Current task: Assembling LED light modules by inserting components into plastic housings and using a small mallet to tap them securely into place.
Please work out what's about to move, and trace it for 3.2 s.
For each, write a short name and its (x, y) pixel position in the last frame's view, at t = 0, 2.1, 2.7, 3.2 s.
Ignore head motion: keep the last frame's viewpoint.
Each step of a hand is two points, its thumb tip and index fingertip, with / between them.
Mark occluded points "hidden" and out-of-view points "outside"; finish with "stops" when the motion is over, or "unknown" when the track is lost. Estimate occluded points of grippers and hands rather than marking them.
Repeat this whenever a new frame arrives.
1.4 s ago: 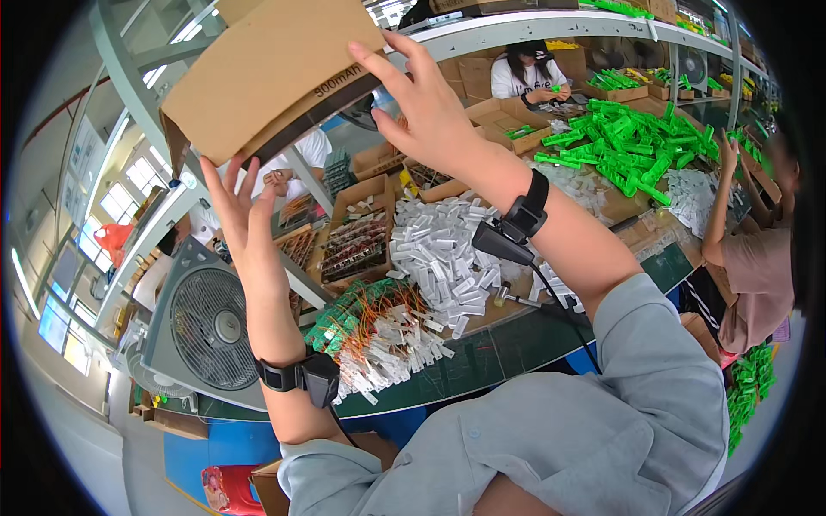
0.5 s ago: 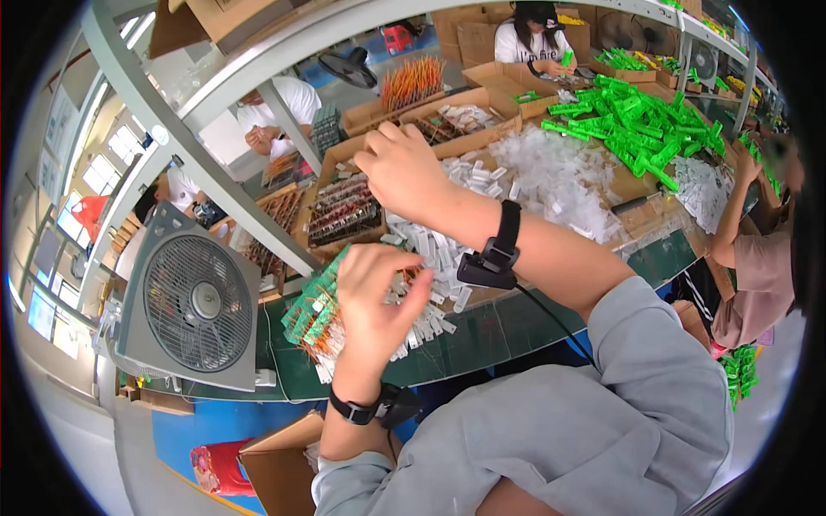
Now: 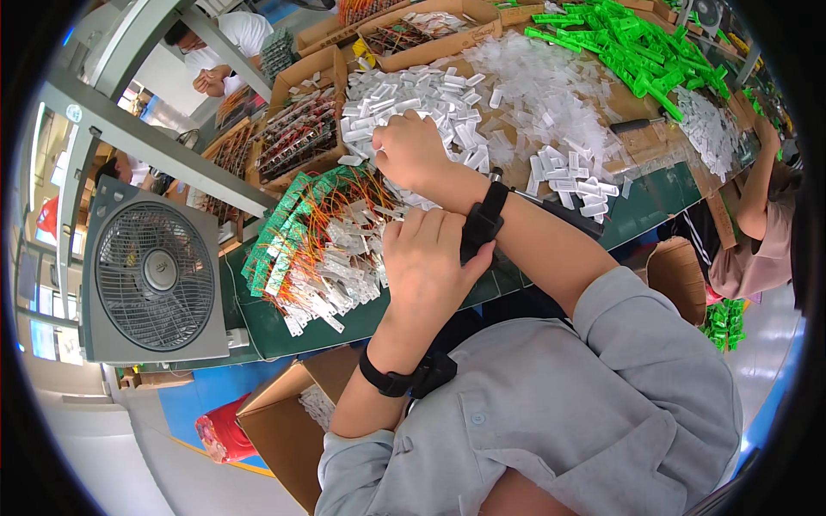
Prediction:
left hand: (482, 247)/(463, 230) (515, 246)/(502, 220) (428, 231)/(422, 213) (434, 360)/(415, 356)
right hand: (382, 155)/(382, 150) (438, 111)/(430, 110) (446, 146)/(439, 147) (557, 170)/(549, 165)

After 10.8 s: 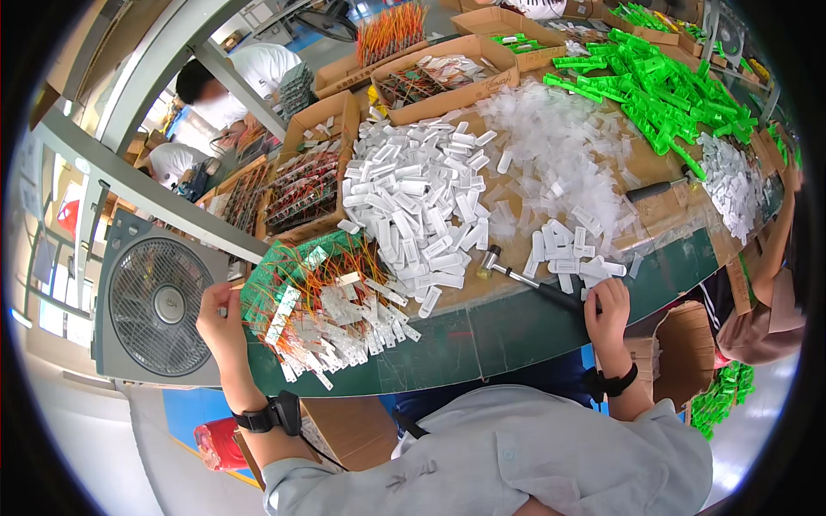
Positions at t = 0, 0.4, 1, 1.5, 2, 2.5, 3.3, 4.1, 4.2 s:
green circuit board strip with wired LED boards: (253, 292) (276, 285) (367, 270) (408, 299) (409, 321) stops
white plastic housing: hidden hidden hidden hidden hidden (610, 289) (609, 276) (484, 343) (484, 343)
left hand: (236, 294)/(228, 285) (263, 317)/(255, 302) (345, 325)/(338, 304) (404, 333)/(396, 321) (469, 351)/(463, 344) (466, 346)/(462, 345) (472, 356)/(466, 343) stops
right hand: (592, 292)/(595, 296) (586, 293)/(589, 296) (590, 294)/(592, 298) (592, 292)/(594, 295) (606, 295)/(610, 285) (604, 296)/(613, 287) (602, 289)/(610, 279) (494, 328)/(485, 329) (495, 329)/(486, 329)

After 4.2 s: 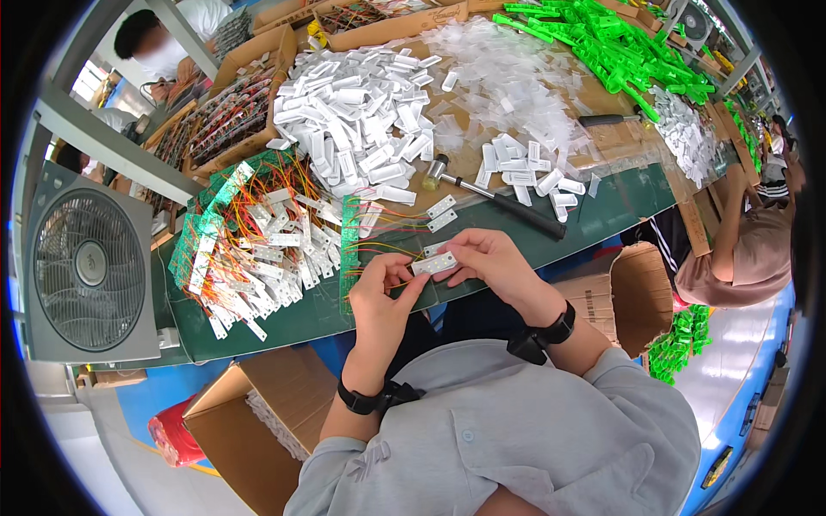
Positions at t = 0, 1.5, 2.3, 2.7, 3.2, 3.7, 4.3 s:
green circuit board strip with wired LED boards: (350, 250) (347, 249) (349, 249) (354, 237) stops
white plastic housing: hidden hidden (479, 228) (438, 246) (435, 249) (430, 249) (418, 249)
left hand: (423, 276)/(409, 262) (425, 267)/(418, 259) (420, 272)/(413, 260) (417, 266)/(411, 260) (408, 260)/(410, 247) (406, 271)/(410, 238) (404, 273)/(409, 230)
right hand: (448, 246)/(437, 249) (520, 222)/(522, 212) (497, 231)/(493, 221) (450, 241)/(443, 238) (443, 255)/(440, 246) (438, 259)/(433, 245) (423, 260)/(422, 248)

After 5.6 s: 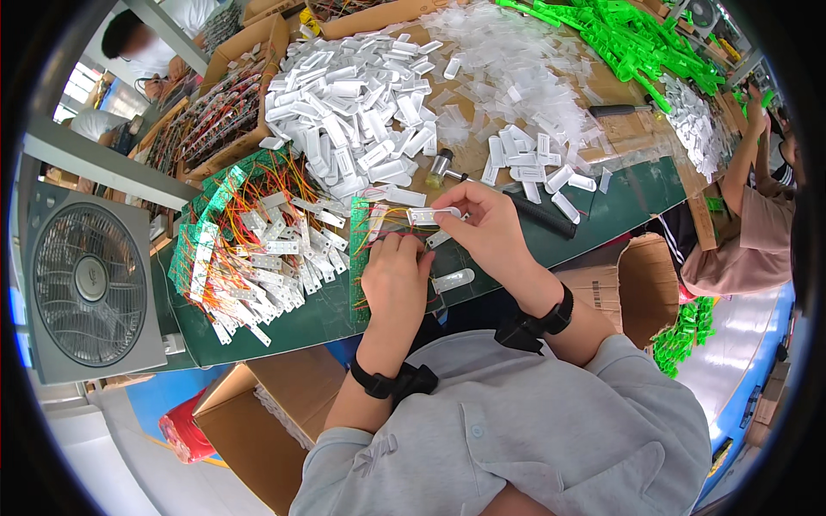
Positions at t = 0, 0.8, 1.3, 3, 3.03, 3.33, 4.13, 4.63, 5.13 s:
green circuit board strip with wired LED boards: (359, 250) (361, 232) (361, 232) (359, 242) (358, 242) (357, 238) (364, 213) (363, 212) (359, 206)
white plastic housing: (434, 217) (455, 242) stops
white plastic housing: (565, 208) (566, 206) (568, 192) (454, 262) stops
white plastic housing: hidden hidden hidden (557, 178) (557, 178) (557, 178) (563, 189) (470, 194) (450, 208)
left hand: (428, 253)/(420, 251) (407, 260)/(404, 258) (414, 263)/(409, 267) (442, 232)/(439, 219) (441, 233)/(437, 218) (436, 239)/(430, 224) (429, 210)/(413, 199) (432, 224)/(411, 187) (427, 221)/(401, 192)
right hand: (435, 216)/(435, 207) (563, 210)/(570, 201) (564, 196)/(568, 192) (500, 220)/(493, 222) (525, 202)/(510, 208) (562, 172)/(540, 180) (563, 193)/(568, 181) (476, 191)/(479, 182) (454, 217)/(450, 199)

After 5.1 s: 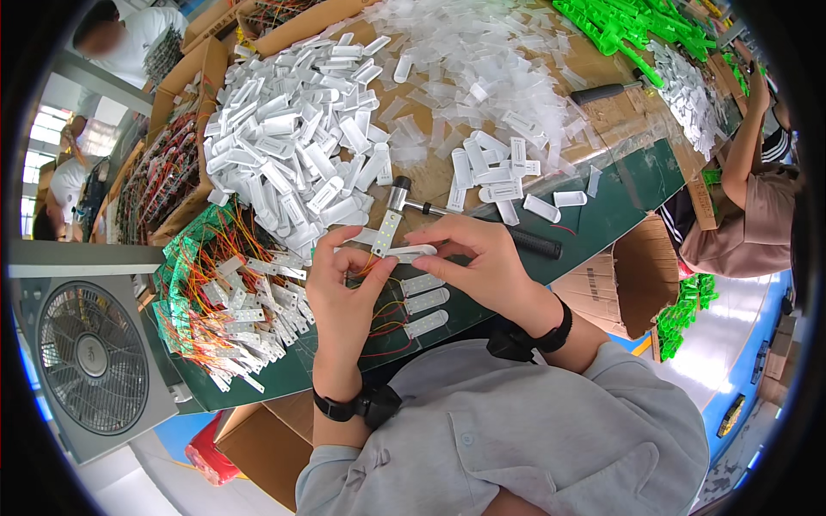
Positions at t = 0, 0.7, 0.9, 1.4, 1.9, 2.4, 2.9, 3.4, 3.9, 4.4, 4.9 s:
white plastic housing: hidden hidden hidden (506, 192) (509, 194) (399, 246) (395, 254) (399, 253) (392, 264) (391, 245) (391, 242)
left hand: (391, 262)/(359, 233) (397, 268)/(369, 238) (396, 268)/(373, 239) (364, 251)/(365, 235) (382, 268)/(373, 240) (369, 270)/(354, 252) (381, 270)/(372, 259) (390, 279)/(383, 258) (389, 273)/(379, 265) (369, 264)/(360, 245) (370, 268)/(359, 247)
right hand: (418, 261)/(411, 240) (416, 251)/(412, 241) (411, 252)/(409, 244) (423, 252)/(417, 241) (509, 205)/(506, 179) (410, 251)/(396, 223) (413, 254)/(389, 231) (413, 239)/(389, 235) (405, 266)/(383, 255) (403, 247)/(400, 235) (396, 241)/(395, 229)

